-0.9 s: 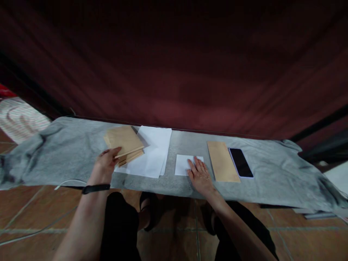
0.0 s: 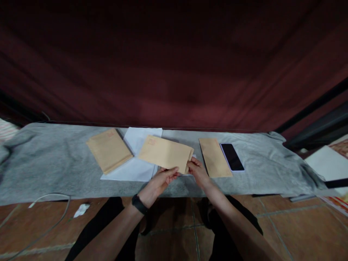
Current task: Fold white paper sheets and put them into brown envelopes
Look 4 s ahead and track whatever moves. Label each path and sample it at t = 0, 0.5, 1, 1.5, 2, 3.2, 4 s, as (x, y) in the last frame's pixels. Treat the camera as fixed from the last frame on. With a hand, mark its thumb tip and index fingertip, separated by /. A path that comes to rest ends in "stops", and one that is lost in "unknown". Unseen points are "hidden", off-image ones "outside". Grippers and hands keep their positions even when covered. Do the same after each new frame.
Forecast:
folded white paper: (192, 164) (192, 164) hidden hidden hidden (183, 165) (191, 153)
brown envelope: (166, 154) (170, 155) (168, 165) (168, 165) (170, 164) (156, 159) (155, 159)
left hand: (179, 169)/(177, 165) (184, 179)/(189, 169) (180, 180)/(184, 154) (179, 177)/(183, 153) (176, 177)/(179, 153) (158, 172)/(160, 147) (159, 171)/(160, 146)
right hand: (185, 162)/(183, 160) (189, 161)/(188, 158) (189, 165)/(186, 160) (190, 164)/(188, 161) (192, 164)/(190, 162) (189, 169)/(195, 162) (204, 156)/(204, 156)

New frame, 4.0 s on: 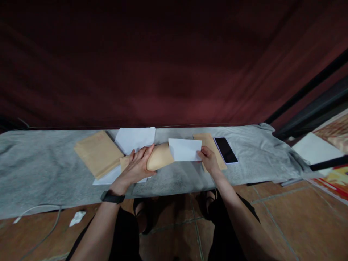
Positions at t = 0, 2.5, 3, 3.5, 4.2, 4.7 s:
brown envelope: (149, 159) (174, 151) (173, 151) stops
left hand: (154, 171)/(153, 145) (171, 168)/(169, 167) (168, 162)/(170, 159) (181, 142)/(183, 136) (181, 168)/(184, 158) (181, 186)/(183, 171)
right hand: (199, 151)/(199, 151) (189, 160)/(188, 155) (178, 169)/(176, 158) (178, 168)/(176, 158) (187, 164)/(181, 163) (183, 163)/(178, 160)

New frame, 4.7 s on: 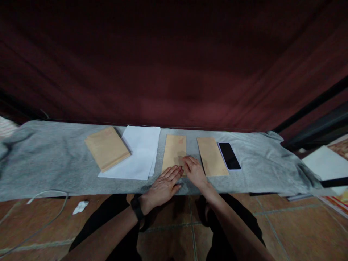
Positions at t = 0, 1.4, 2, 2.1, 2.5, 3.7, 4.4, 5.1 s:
brown envelope: (175, 154) (173, 155) (174, 154) (174, 153) (174, 154) (174, 153) (184, 155) (180, 155)
left hand: (180, 187)/(183, 173) (177, 189)/(181, 175) (168, 177)/(175, 175) (168, 175)/(175, 174) (167, 171)/(173, 169) (165, 171)/(164, 153) (181, 173)/(180, 164) (169, 172)/(170, 164)
right hand: (185, 164)/(180, 161) (176, 167)/(173, 157) (180, 177)/(175, 172) (180, 175)/(175, 171) (181, 174)/(177, 169) (174, 179)/(176, 173) (181, 167)/(182, 171) (179, 178)/(179, 167)

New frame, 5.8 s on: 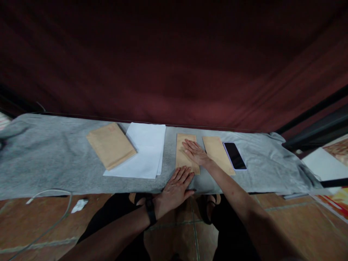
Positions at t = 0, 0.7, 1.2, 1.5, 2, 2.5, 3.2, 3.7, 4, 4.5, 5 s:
brown envelope: (188, 153) (187, 153) (187, 154) (186, 155) (187, 154) (187, 154) (188, 154) (190, 154) (189, 153) (191, 154) (195, 154)
left hand: (194, 192)/(194, 175) (194, 196)/(194, 175) (194, 195)/(194, 177) (193, 196)/(195, 176) (193, 196)/(195, 176) (193, 190)/(193, 177) (191, 167)/(195, 159) (196, 152)/(197, 144) (194, 159)/(197, 151) unknown
right hand: (185, 150)/(182, 144) (182, 156)/(177, 149) (187, 173)/(180, 165) (188, 156)/(185, 148) (189, 157)/(187, 148) (191, 177)/(188, 165) (189, 189)/(189, 174) (191, 186)/(189, 172) (192, 184)/(189, 173) (197, 180)/(194, 170) (204, 176)/(200, 169)

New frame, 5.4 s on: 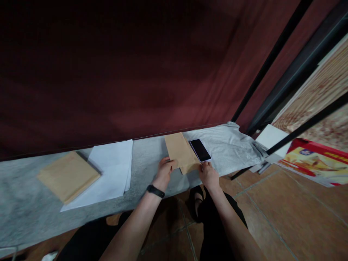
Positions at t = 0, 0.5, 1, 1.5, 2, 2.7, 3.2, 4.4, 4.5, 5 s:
brown envelope: (179, 150) (183, 154) stops
white paper sheet: (107, 173) (107, 173) (107, 173) (107, 173) (107, 173) (107, 171) (105, 172) (156, 166) (152, 166) (151, 165)
right hand: (201, 166)/(201, 166) (199, 167)/(199, 169) (198, 167)/(200, 168) (195, 167)/(196, 166) (194, 167)/(194, 163) (167, 178)/(164, 172) (167, 178)/(164, 172) (172, 166)/(174, 154) (170, 167)/(171, 154) (169, 167)/(167, 157)

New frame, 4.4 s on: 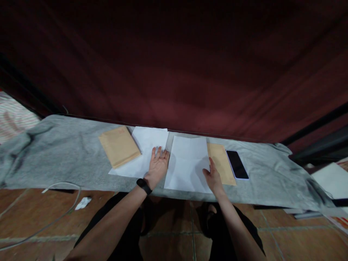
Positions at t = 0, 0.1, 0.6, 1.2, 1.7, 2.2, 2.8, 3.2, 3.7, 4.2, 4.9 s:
left hand: (164, 161)/(169, 154) (164, 160)/(168, 154) (186, 174)/(184, 162) (180, 167)/(181, 156) (177, 165)/(174, 153) (178, 164)/(174, 153) (178, 164)/(174, 153) (185, 168)/(187, 157) (181, 154)/(179, 144) (179, 154)/(178, 145) (177, 188)/(184, 173)
right hand: (205, 170)/(209, 158) (202, 169)/(205, 157) (201, 169)/(201, 158) (183, 165)/(185, 156) (192, 167)/(199, 156) (194, 165)/(201, 155) (197, 164)/(203, 156) (188, 165)/(189, 155) (193, 154)/(196, 147) (192, 156)/(195, 148) (196, 173)/(192, 164)

